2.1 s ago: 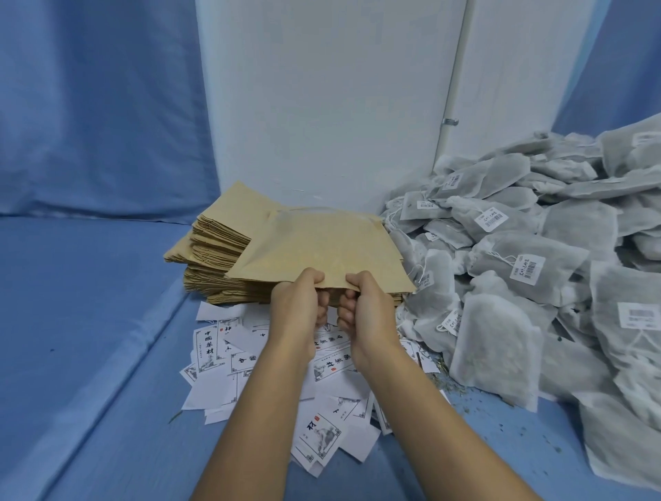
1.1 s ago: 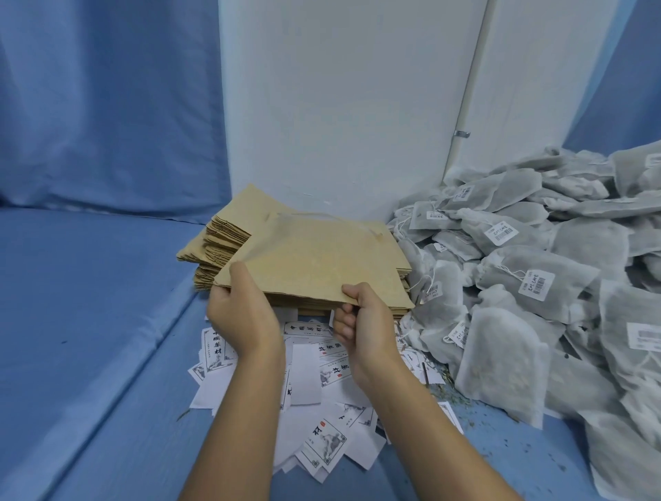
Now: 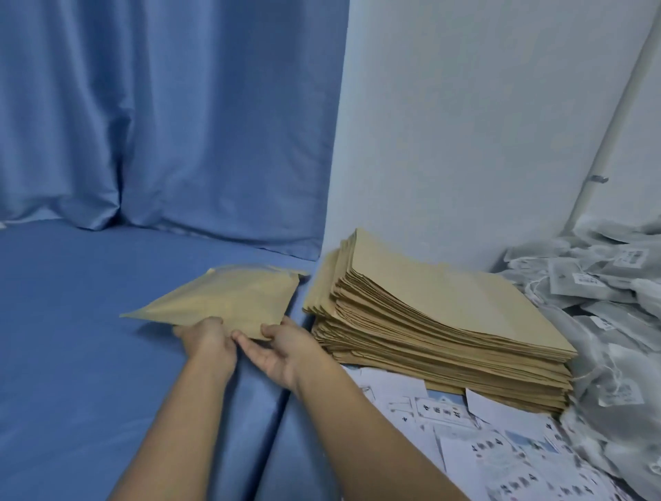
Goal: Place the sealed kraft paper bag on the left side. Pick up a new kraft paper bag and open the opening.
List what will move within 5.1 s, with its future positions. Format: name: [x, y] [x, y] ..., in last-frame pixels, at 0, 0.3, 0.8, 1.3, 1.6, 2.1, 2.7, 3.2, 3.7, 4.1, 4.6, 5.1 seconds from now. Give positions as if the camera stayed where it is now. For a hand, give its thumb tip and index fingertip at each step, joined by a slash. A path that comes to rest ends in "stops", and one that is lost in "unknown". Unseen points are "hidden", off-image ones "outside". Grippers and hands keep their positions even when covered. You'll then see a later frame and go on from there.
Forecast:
kraft paper bag: [229, 300] [248, 293] [274, 284] stops
kraft paper bag: [449, 294] [449, 294] [449, 294] [435, 291] [436, 295] [401, 285] [448, 303] [450, 306] [453, 306] [458, 306] stops

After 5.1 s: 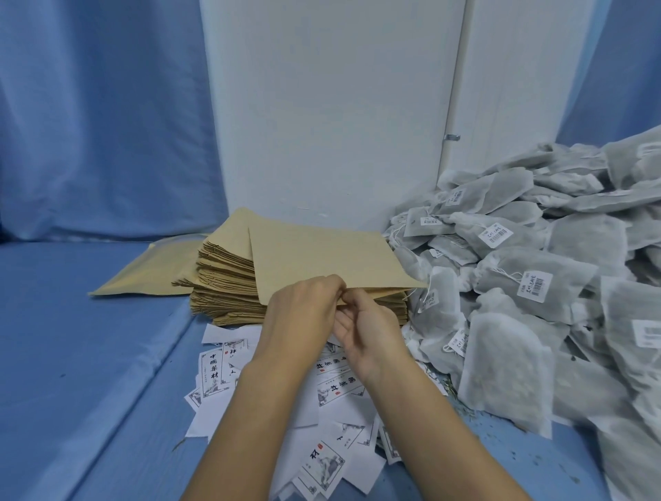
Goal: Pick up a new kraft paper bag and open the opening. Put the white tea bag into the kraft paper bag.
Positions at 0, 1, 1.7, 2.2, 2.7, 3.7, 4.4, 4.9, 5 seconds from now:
kraft paper bag: [330, 259] [352, 270] [324, 266] [322, 189] [310, 248] [316, 269] [328, 266] [325, 259] [325, 259]
left hand: [335, 285]/[345, 284] [301, 304]/[315, 274] [245, 306]/[252, 278] [323, 259]/[348, 262] [284, 313]/[283, 296] [262, 278]/[254, 245] [292, 261]/[292, 249] [283, 256]/[283, 242] [283, 255]/[282, 243]
right hand: [334, 296]/[339, 292] [366, 293]/[352, 296] [373, 300]/[368, 287] [337, 301]/[329, 235] [367, 305]/[339, 249] [378, 296]/[379, 254] [420, 257]/[399, 244] [421, 294]/[417, 298] [419, 299]/[415, 301]

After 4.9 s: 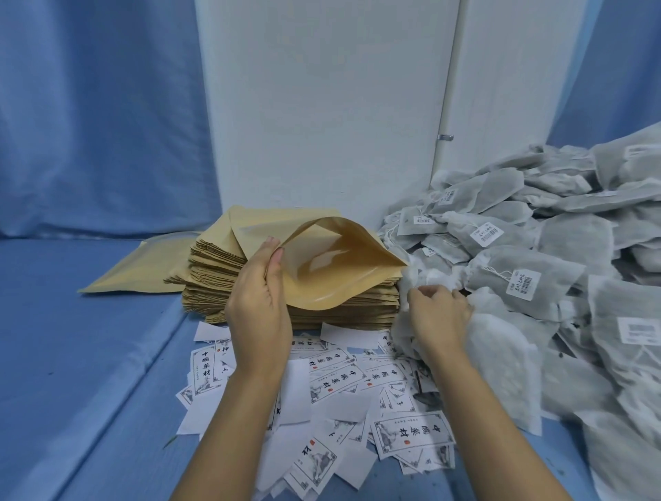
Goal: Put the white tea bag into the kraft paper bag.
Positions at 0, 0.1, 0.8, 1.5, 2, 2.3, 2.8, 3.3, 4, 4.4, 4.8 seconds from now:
kraft paper bag: [318, 256] [318, 256] [329, 228] [322, 207] [323, 245] [323, 238] [334, 243] [353, 250] [375, 257] stops
bunch of white tea bags: [428, 284] [422, 294] [423, 260] [376, 271] [372, 264] [354, 265] [341, 269] [355, 262] [372, 253] stops
bunch of white tea bags: [503, 366] [503, 366] [503, 366] [503, 366] [503, 366] [503, 366] [503, 366] [503, 366] [505, 366] [472, 341] [448, 357]
left hand: [276, 253]/[276, 239] [276, 252]/[276, 240] [274, 225]/[283, 218] [261, 204]/[272, 206] [301, 243]/[301, 233] [331, 251]/[324, 239] [322, 248]/[322, 240] [347, 257]/[341, 246] [347, 253]/[347, 246] stops
right hand: [414, 291]/[410, 296] [412, 297]/[407, 299] [401, 264]/[412, 269] [381, 254]/[372, 247] [381, 255]/[370, 251] [375, 246]/[364, 238] [358, 247]/[360, 252] [360, 259]/[352, 268] [457, 322]/[450, 301] [451, 304]/[425, 287] [429, 321]/[437, 304]

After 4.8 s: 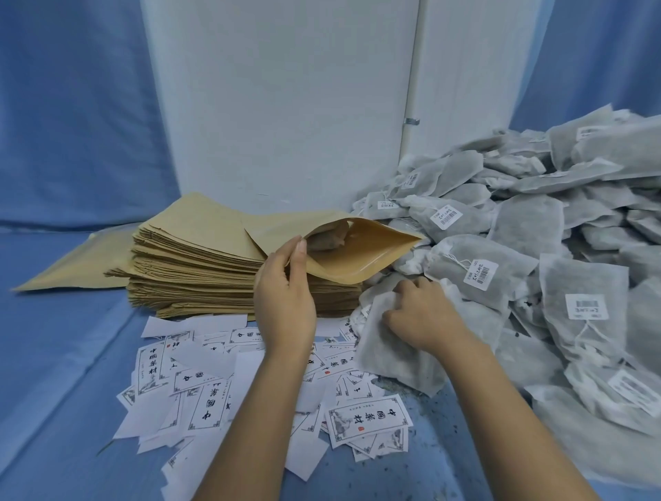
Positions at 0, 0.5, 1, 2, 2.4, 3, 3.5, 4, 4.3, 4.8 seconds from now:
kraft paper bag: [330, 243] [329, 241] [313, 239] [320, 235] [315, 236] [317, 237] [324, 240] [321, 241] [319, 240] [310, 234]
bunch of white tea bags: [405, 341] [406, 343] [384, 235] [316, 247] [322, 249] [322, 244] [323, 238] [323, 238] [323, 238] hidden
white tea bag: [365, 317] [365, 317] [365, 317] [365, 317] [365, 317] [365, 317] [365, 317] [368, 316] [365, 292] [336, 253]
left hand: [297, 241]/[303, 234] [295, 241]/[301, 233] [300, 241]/[305, 234] [298, 240]/[306, 233] [302, 242]/[309, 234] [305, 246]/[310, 235] [297, 244]/[298, 232] [281, 241]/[287, 233] stops
right hand: [389, 305]/[399, 289] [389, 310]/[391, 306] [403, 243]/[413, 223] [331, 250]/[325, 241] [328, 247]/[333, 244] [332, 251]/[333, 257] [380, 281]/[375, 296] [388, 317]/[366, 288] [384, 286]/[370, 278] [348, 247]/[346, 250]

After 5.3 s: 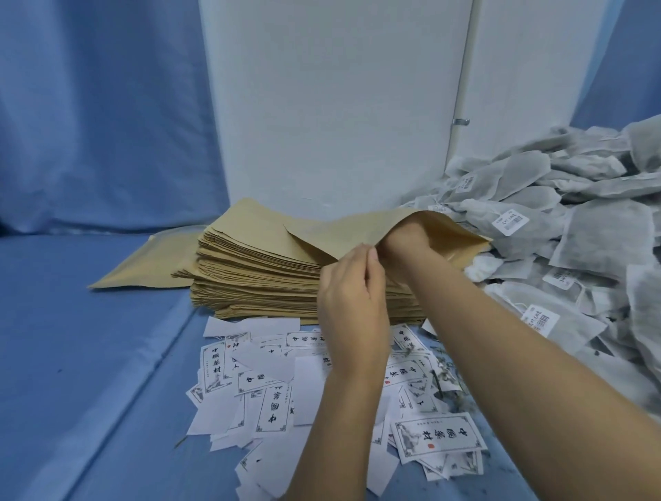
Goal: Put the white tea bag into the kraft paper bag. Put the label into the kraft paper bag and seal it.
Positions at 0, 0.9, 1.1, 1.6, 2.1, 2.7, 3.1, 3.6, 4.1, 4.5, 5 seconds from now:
kraft paper bag: [377, 236] [369, 239] [367, 241] [363, 247] [363, 247] [356, 242] [354, 241] [358, 247] [366, 250] [371, 253] [372, 257]
white tea bag: [390, 256] [373, 250] [366, 247] [366, 247] [366, 247] [366, 247] [366, 247] [366, 247] hidden hidden hidden
white paper label: [389, 335] [389, 335] [389, 335] [358, 330] [353, 316] [364, 256] [354, 259] [359, 263] hidden hidden hidden
left hand: [370, 250]/[373, 254] [348, 244]/[349, 235] [335, 248]/[331, 238] [322, 253]/[322, 242] [317, 252]/[321, 244] [317, 253]/[321, 245] [317, 253]/[319, 245] [317, 251]/[320, 244] [326, 259]/[326, 276] [342, 279]/[337, 294] [347, 282]/[344, 295]
right hand: [388, 227]/[392, 222] [390, 235]/[375, 246] [363, 281]/[352, 300] [361, 336]/[376, 337] [372, 316]/[368, 316] [378, 262]/[372, 257] [366, 259]/[362, 264] [326, 281]/[325, 335] [344, 279]/[345, 295] [347, 283]/[350, 291] [359, 280]/[367, 295]

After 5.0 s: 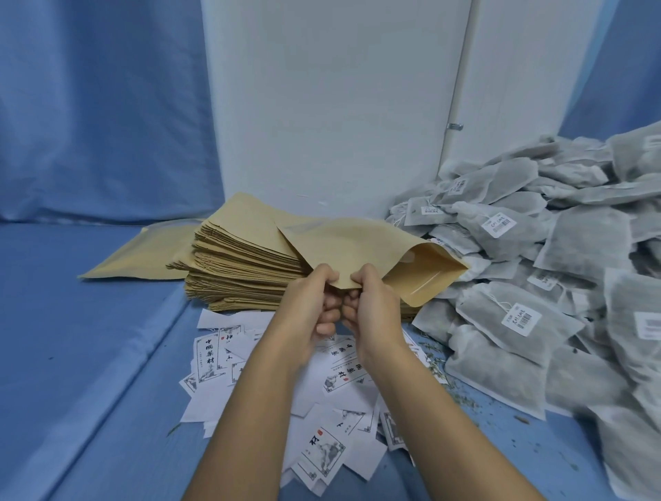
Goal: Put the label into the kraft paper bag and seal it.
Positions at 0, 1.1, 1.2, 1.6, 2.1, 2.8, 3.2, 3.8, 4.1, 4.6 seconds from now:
kraft paper bag: [367, 253] [364, 254] [370, 255] [361, 251] [355, 249] [352, 249] [314, 248] [288, 247] [279, 243] [275, 242]
left hand: [341, 277]/[338, 290] [337, 276]/[323, 281] [336, 276]/[321, 280] [320, 248]/[323, 272] [328, 268]/[324, 268] [318, 264]/[313, 269] [329, 271]/[332, 283] [339, 272]/[334, 285] [328, 272]/[320, 279] [330, 277]/[323, 285]
right hand: [353, 276]/[360, 290] [376, 273]/[378, 289] [382, 275]/[388, 286] [366, 273]/[361, 284] [364, 270]/[373, 284] [376, 272]/[389, 284] [356, 275]/[371, 288] [345, 278]/[356, 289] [351, 279]/[366, 287] [342, 281]/[355, 288]

